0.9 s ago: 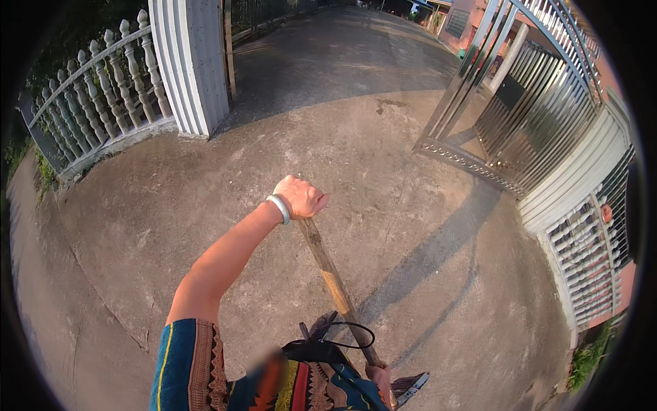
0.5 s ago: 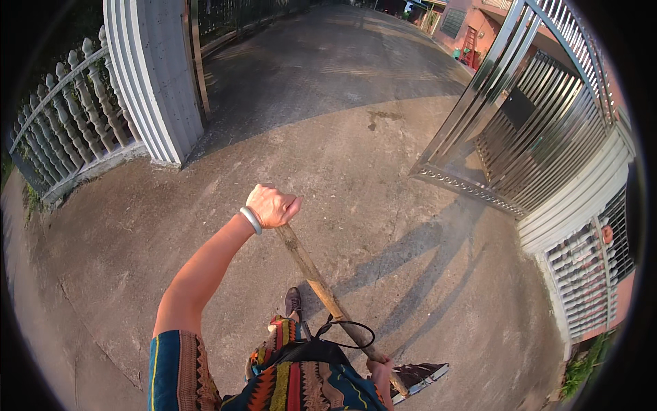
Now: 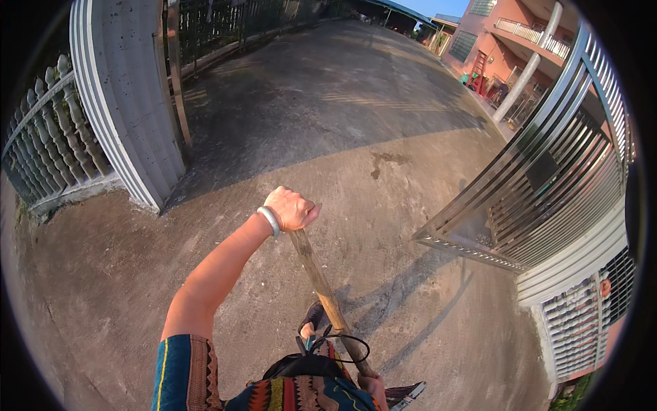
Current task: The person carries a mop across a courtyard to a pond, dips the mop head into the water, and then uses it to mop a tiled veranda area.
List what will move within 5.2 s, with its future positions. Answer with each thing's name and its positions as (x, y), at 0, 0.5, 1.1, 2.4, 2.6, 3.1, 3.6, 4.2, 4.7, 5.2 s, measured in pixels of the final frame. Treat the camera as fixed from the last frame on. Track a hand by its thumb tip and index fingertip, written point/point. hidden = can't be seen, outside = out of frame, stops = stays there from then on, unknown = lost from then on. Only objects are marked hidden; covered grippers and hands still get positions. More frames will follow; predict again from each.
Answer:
wooden-handled mop: (335, 313) (350, 189) (359, 118) (401, 92) (413, 90) (426, 83) (435, 83) (457, 90) (469, 93) (479, 100)
left hand: (316, 210)/(300, 214) (333, 101)/(322, 107) (352, 64)/(345, 67) (405, 58)/(400, 59) (417, 60)/(413, 60) (428, 61)/(425, 62) (438, 67)/(435, 67) (460, 75)/(457, 75) (473, 83)/(470, 83) (483, 88)/(481, 88)
right hand: (368, 368)/(368, 370) (378, 263)/(383, 262) (374, 179)/(376, 180) (408, 135)/(409, 135) (412, 127)/(414, 130) (428, 109)/(429, 110) (434, 104)/(435, 103) (458, 108)/(458, 110) (466, 105)/(467, 107) (480, 119)/(480, 117)

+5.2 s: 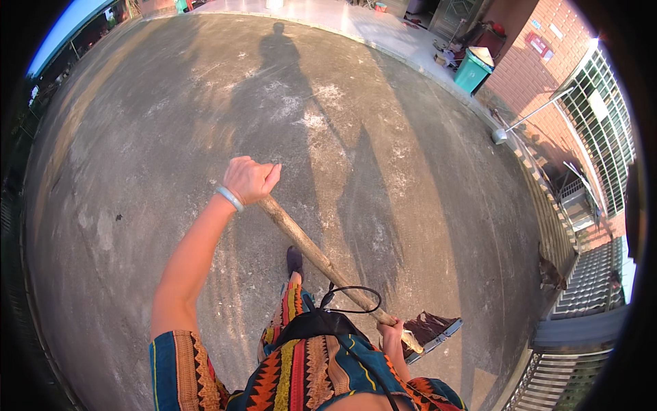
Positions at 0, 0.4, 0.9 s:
wooden-handled mop: (336, 276) (337, 159) (349, 78)
left hand: (278, 164)/(263, 179) (303, 63)/(290, 74) (330, 22)/(320, 27)
right hand: (399, 319)/(396, 321) (376, 243)/(375, 242) (376, 141)/(381, 141)

